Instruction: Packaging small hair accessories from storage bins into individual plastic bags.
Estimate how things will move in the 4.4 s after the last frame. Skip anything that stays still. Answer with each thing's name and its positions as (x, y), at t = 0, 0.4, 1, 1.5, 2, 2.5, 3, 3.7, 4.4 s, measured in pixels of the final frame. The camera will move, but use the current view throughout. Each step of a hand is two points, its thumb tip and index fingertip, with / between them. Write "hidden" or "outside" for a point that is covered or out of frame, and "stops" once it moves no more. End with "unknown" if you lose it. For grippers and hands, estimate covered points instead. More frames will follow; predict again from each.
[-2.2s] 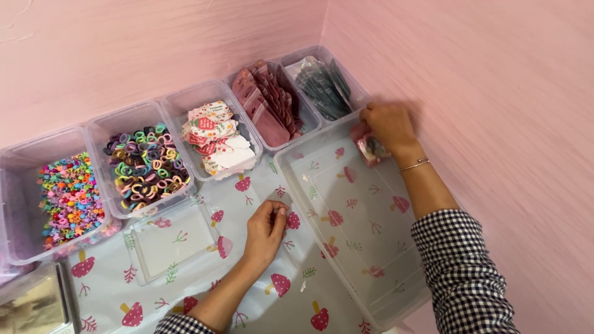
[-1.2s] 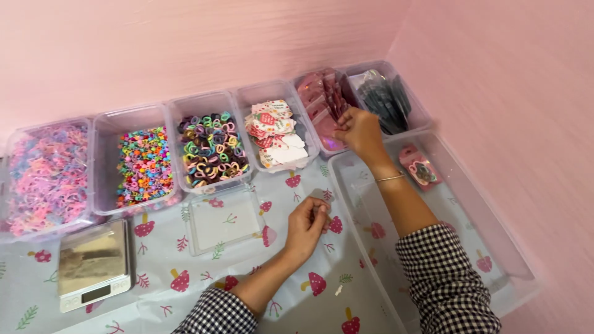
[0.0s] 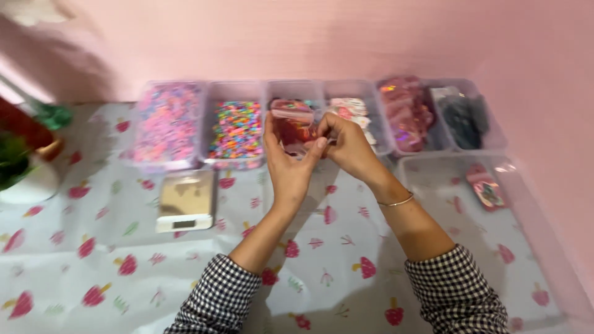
pink holographic zip pouch: (296, 128) (254, 153) (287, 144) (289, 144) (291, 147) (290, 147) (266, 115) (337, 116) (337, 115)
left hand: (324, 143)/(270, 114) (276, 163)/(234, 137) (309, 164)/(274, 118) (305, 160)/(284, 119) (305, 158)/(284, 120) (300, 155)/(287, 122) (279, 132)/(257, 98) (345, 133)/(335, 102) (344, 133)/(333, 99)
right hand: (308, 144)/(317, 138) (278, 179)/(271, 166) (297, 138)/(303, 128) (301, 143)/(292, 139) (303, 143)/(296, 137) (294, 146)/(291, 140) (311, 129)/(309, 126) (372, 124)/(374, 119) (360, 110)/(360, 109)

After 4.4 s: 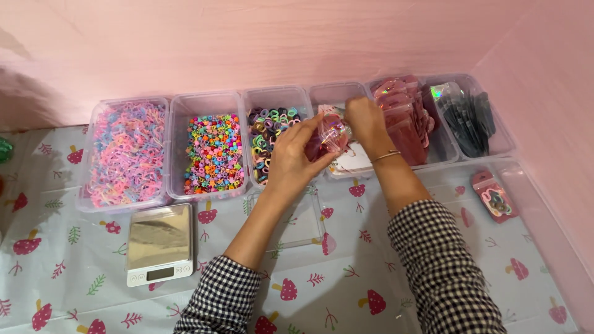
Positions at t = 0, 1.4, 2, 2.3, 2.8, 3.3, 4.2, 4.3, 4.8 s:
pink holographic zip pouch: (330, 135) (346, 130) (296, 157) (264, 169) (239, 199) (239, 198) (248, 194) (248, 192) (242, 187)
white floral thank-you card: hidden (383, 92) (301, 142) (267, 173) hidden hidden hidden hidden hidden
left hand: (339, 156)/(324, 117) (354, 148)/(340, 105) (313, 166)/(281, 122) (283, 185)/(248, 145) (261, 207)/(220, 177) (264, 213)/(218, 179) (262, 206)/(232, 180) (257, 204)/(229, 180) (252, 198)/(220, 176)
right hand: (352, 114)/(352, 113) (381, 102)/(382, 89) (310, 135)/(299, 118) (272, 166)/(268, 133) (248, 188)/(247, 174) (250, 214)/(245, 202) (260, 196)/(254, 192) (262, 181)/(255, 178) (276, 151)/(272, 144)

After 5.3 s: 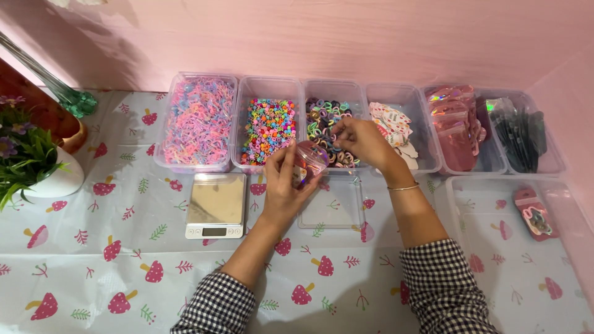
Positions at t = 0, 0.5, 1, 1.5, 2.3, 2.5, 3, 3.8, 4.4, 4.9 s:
left hand: (317, 174)/(291, 142) (319, 173)/(298, 143) (318, 174)/(302, 148) (315, 172)/(299, 148) (315, 174)/(298, 148) (315, 173)/(299, 148) (315, 173)/(301, 149) (319, 175)/(300, 150) (309, 170)/(292, 148) (309, 170)/(292, 147)
right hand: (336, 148)/(332, 136) (332, 150)/(325, 140) (336, 149)/(337, 142) (337, 151)/(327, 148) (336, 145)/(331, 141) (338, 146)/(335, 142) (337, 145)/(336, 133) (318, 164)/(304, 143) (330, 169)/(329, 158) (344, 149)/(337, 143)

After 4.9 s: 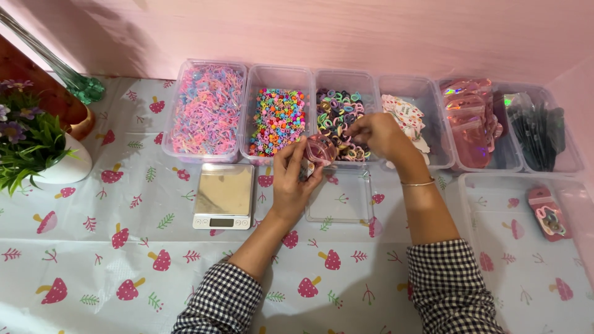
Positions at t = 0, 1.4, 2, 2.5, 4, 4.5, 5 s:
right hand: (354, 142)/(347, 136) (355, 139)/(357, 134) (320, 162)/(321, 160) (322, 158)/(320, 158) (349, 138)/(346, 133) (346, 138)/(345, 128) (343, 146)/(338, 140)

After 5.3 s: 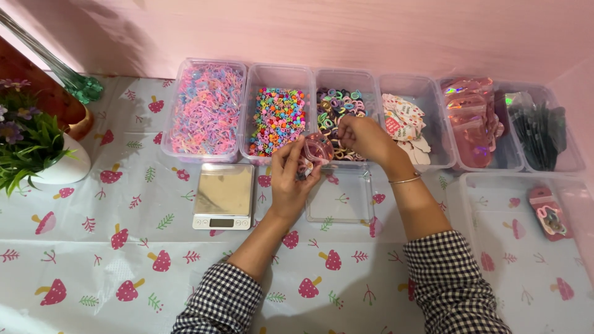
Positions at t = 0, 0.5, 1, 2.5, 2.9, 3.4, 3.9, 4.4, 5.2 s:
pink holographic zip pouch: (316, 152) (314, 151) (317, 153) (306, 161) (306, 153) stops
left hand: (318, 161)/(301, 138) (316, 160)/(298, 137) (318, 162)/(302, 139) (322, 168)/(295, 145) (315, 163)/(286, 139) stops
right hand: (344, 146)/(341, 140) (336, 143)/(333, 138) (353, 132)/(352, 127) (332, 178)/(305, 145) (353, 122)/(351, 118) (333, 156)/(330, 149) (325, 146)/(322, 134) (350, 133)/(348, 131) (335, 127)/(333, 122)

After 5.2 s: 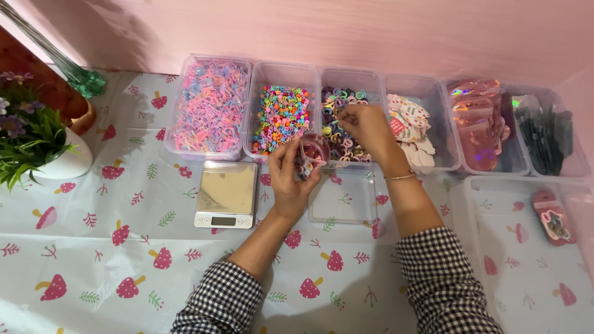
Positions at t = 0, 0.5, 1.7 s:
right hand: (339, 126)/(338, 121) (345, 131)/(345, 123) (328, 170)/(308, 145)

